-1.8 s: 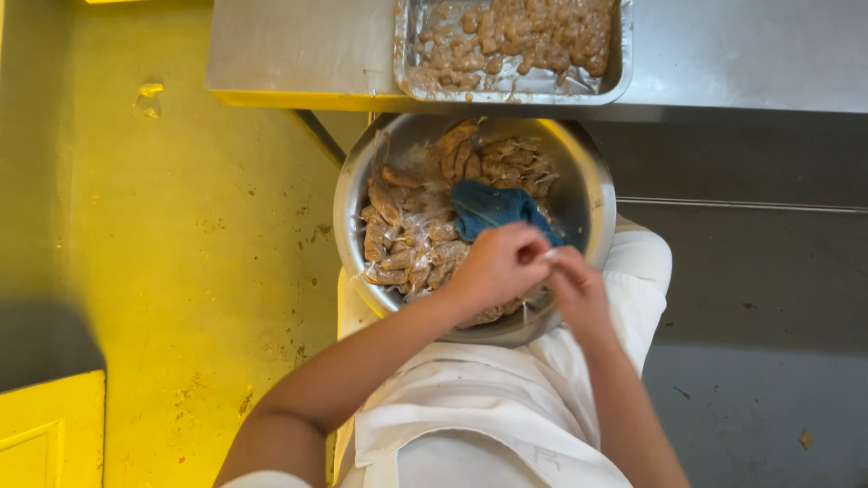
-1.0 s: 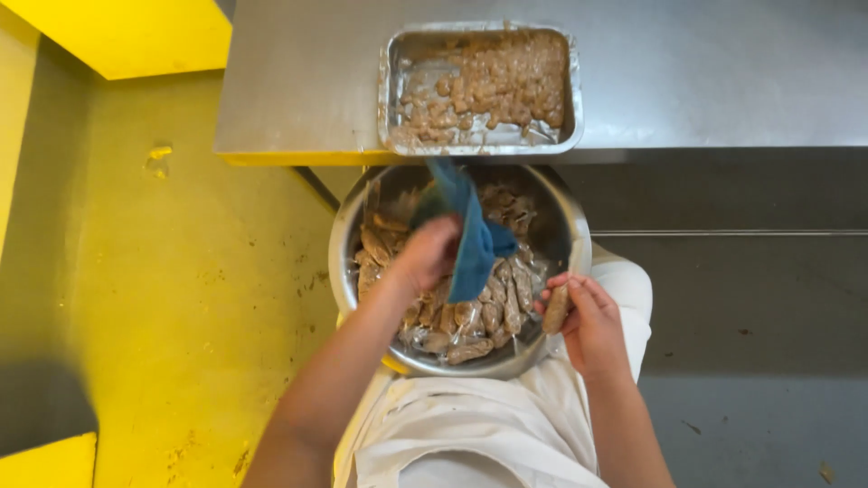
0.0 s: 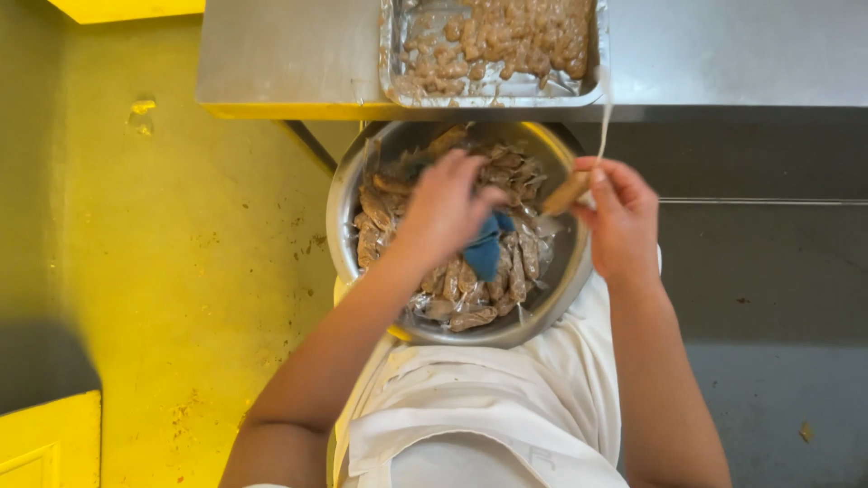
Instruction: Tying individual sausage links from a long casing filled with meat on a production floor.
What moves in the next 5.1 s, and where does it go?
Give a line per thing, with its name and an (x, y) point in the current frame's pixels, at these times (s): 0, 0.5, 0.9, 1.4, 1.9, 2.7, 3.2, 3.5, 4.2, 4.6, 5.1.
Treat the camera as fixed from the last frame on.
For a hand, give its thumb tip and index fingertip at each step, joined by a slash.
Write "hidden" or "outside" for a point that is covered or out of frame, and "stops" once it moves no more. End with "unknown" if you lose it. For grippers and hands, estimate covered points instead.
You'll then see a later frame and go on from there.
blue cloth: (484, 248) (443, 195) stops
sausage link in clear casing: hidden hidden (524, 262) (500, 286) (511, 235) (506, 211) (455, 162) (465, 183) (487, 247) (478, 279) (486, 270)
right hand: (585, 176)/(573, 168) (514, 264)/(515, 268) (527, 255)/(529, 235) (509, 262)/(501, 272) (513, 248)/(500, 253) (514, 184)/(504, 195) (478, 140)/(468, 134) (490, 160)/(483, 151) (493, 236)/(491, 237) (497, 250)/(494, 247) (495, 270)/(492, 264)

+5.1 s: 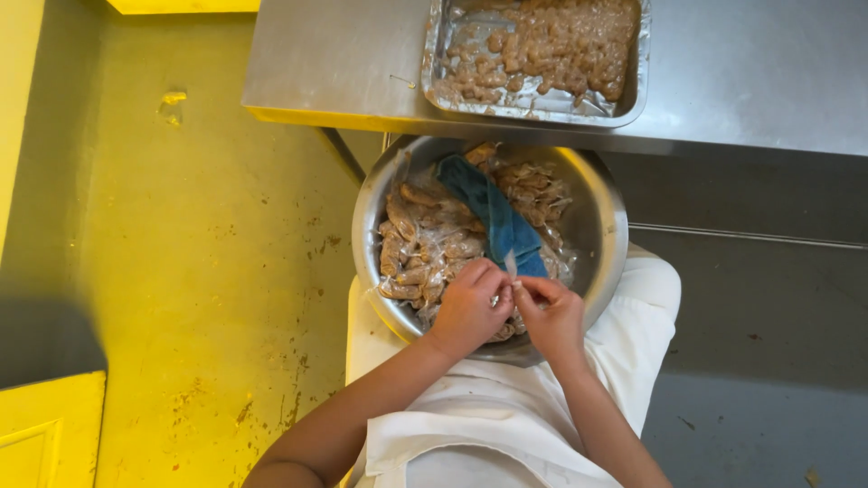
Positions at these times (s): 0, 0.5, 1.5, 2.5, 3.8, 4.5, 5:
blue cloth: (495, 217) (495, 217) (497, 233) (463, 223) stops
sausage link in clear casing: (511, 287) (498, 281) (468, 265) hidden hidden hidden hidden
sausage link in clear casing: hidden hidden hidden (570, 274) (582, 283) (504, 231) (482, 280)
left hand: (513, 287)/(512, 286) (515, 298)/(514, 289) (459, 253)/(464, 251) (582, 265)/(553, 264) (514, 230)/(514, 219) (522, 260)/(526, 269) (401, 107)/(401, 77)
right hand: (520, 288)/(517, 281) (520, 296)/(520, 289) (474, 272)/(471, 282) (568, 262)/(569, 247) (581, 276)/(567, 279) (535, 235)/(528, 232) (506, 272)/(503, 264)

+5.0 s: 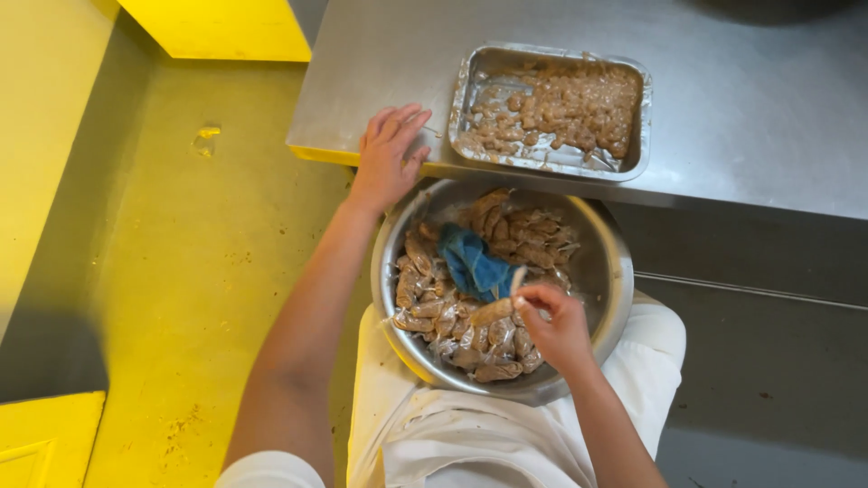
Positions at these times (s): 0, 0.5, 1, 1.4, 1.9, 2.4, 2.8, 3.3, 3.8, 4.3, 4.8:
blue cloth: (475, 264) (475, 264) (475, 264) (475, 264) (475, 264) (475, 264) (514, 281) (496, 258) (498, 231) stops
sausage link in clear casing: (492, 312) (530, 272) (543, 287) (530, 325) (508, 341) (518, 333) (514, 289) (512, 291) hidden hidden hidden
sausage link in clear casing: hidden hidden hidden hidden hidden hidden hidden hidden hidden (577, 299) (535, 323)
left hand: (426, 152)/(427, 126) (500, 238)/(507, 239) (401, 118)/(406, 111) (534, 310)/(537, 305) (504, 334)/(507, 326) (508, 290)/(505, 281) (519, 301)/(519, 284) (508, 275)/(498, 229) (668, 144)/(690, 68) (593, 276)/(598, 280) (519, 236)/(520, 251)
right hand: (515, 305)/(513, 297) (561, 270)/(560, 266) (570, 286)/(571, 280) (542, 308)/(540, 303) (512, 330)/(521, 320) (525, 308)/(514, 307) (519, 300)/(514, 307) (530, 274)/(521, 264) (570, 328)/(565, 327) (589, 295)/(574, 275) (539, 303)/(530, 314)

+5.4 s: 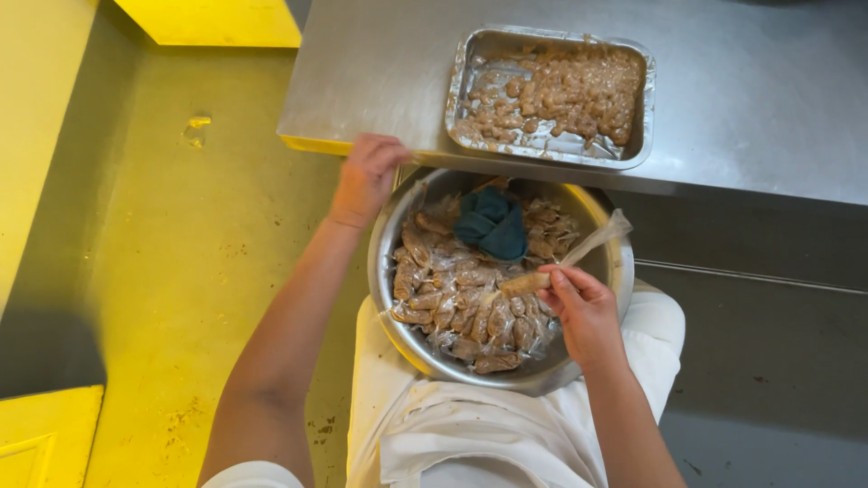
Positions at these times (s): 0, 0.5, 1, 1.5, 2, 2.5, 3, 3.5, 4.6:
blue cloth: (491, 224) (491, 224) (491, 224) (491, 224) (491, 224) (491, 224) (491, 224) (491, 224) (520, 247)
sausage link in clear casing: (525, 283) (543, 275) (537, 294) (534, 263) (527, 305) (519, 324) (521, 311) (524, 297) (530, 243)
left hand: (402, 161)/(415, 159) (540, 275)/(550, 274) (407, 102)/(415, 94) (551, 288)/(557, 304) (538, 299)/(538, 283) (516, 314)/(516, 304) (518, 313)/(521, 304) (516, 247)/(516, 243) (521, 235)/(517, 218)
right hand: (555, 275)/(548, 272) (546, 269)/(547, 260) (553, 277)/(542, 282) (546, 269)/(547, 266) (532, 295)/(534, 287) (524, 310)/(527, 299) (528, 308)/(530, 295) (533, 274)/(520, 276) (544, 255)/(538, 253)

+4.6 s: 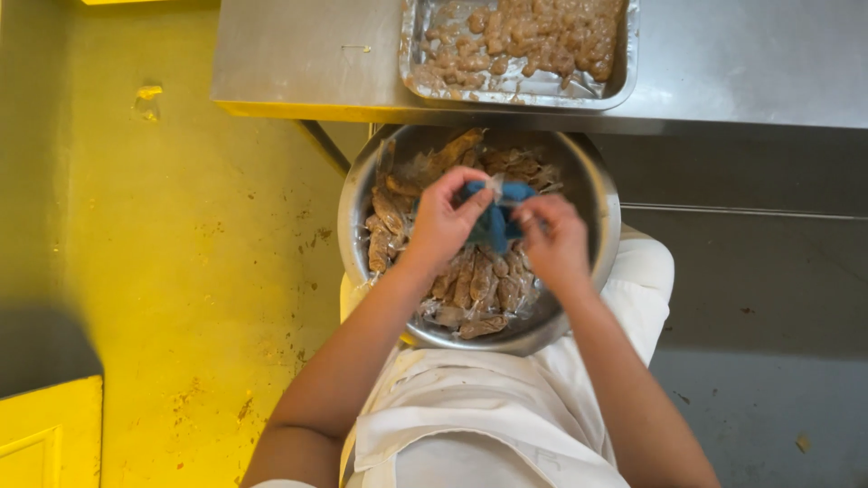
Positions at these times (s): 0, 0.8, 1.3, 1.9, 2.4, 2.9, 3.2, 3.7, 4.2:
blue cloth: (494, 211) (461, 205) stops
sausage link in clear casing: hidden (520, 259) (505, 277) (486, 286) (515, 250) (512, 244) (511, 254) (523, 257) (493, 275)
left hand: (493, 198)/(487, 180) (499, 274)/(484, 280) (523, 208)/(540, 231) (486, 211)/(493, 234) (362, 96)/(353, 57) (508, 245)/(500, 237) (498, 224)/(498, 231) (465, 195)/(463, 177) (500, 246)/(505, 244)
right hand: (521, 217)/(515, 215) (527, 269)/(533, 255) (523, 255)/(516, 251) (498, 269)/(484, 278) (518, 254)/(507, 259) (527, 233)/(521, 227) (528, 236)/(522, 234) (518, 251)/(522, 258) (507, 260)/(508, 253)

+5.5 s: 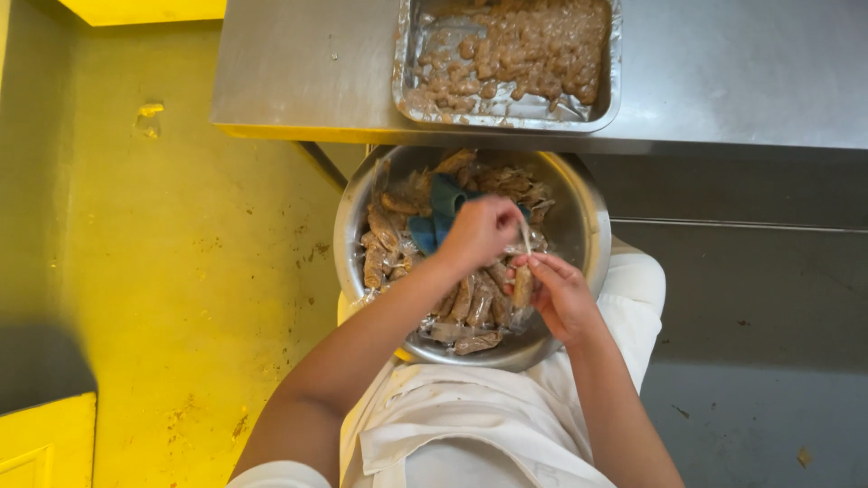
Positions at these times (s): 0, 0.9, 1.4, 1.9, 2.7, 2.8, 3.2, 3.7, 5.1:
blue cloth: (442, 213) (440, 232) (412, 236) stops
sausage link in clear casing: (522, 286) (436, 269) (472, 252) hidden hidden hidden hidden hidden hidden
sausage link in clear casing: hidden hidden hidden (531, 261) (503, 311) (507, 314) (482, 291) (505, 302) (512, 269)
left hand: (514, 235)/(518, 225) (434, 251)/(439, 258) (486, 280)/(480, 228) (562, 247)/(558, 243) (484, 192)/(498, 218) (483, 192)/(496, 214) (473, 206)/(485, 237) (338, 72)/(346, 45) (471, 204)/(467, 186)
right hand: (528, 261)/(519, 259) (440, 275)/(439, 285) (497, 243)/(488, 235) (530, 267)/(528, 259) (523, 283)/(511, 287) (521, 284)/(505, 287) (501, 277)/(488, 290) (512, 289)/(500, 292) (522, 258)/(507, 263)

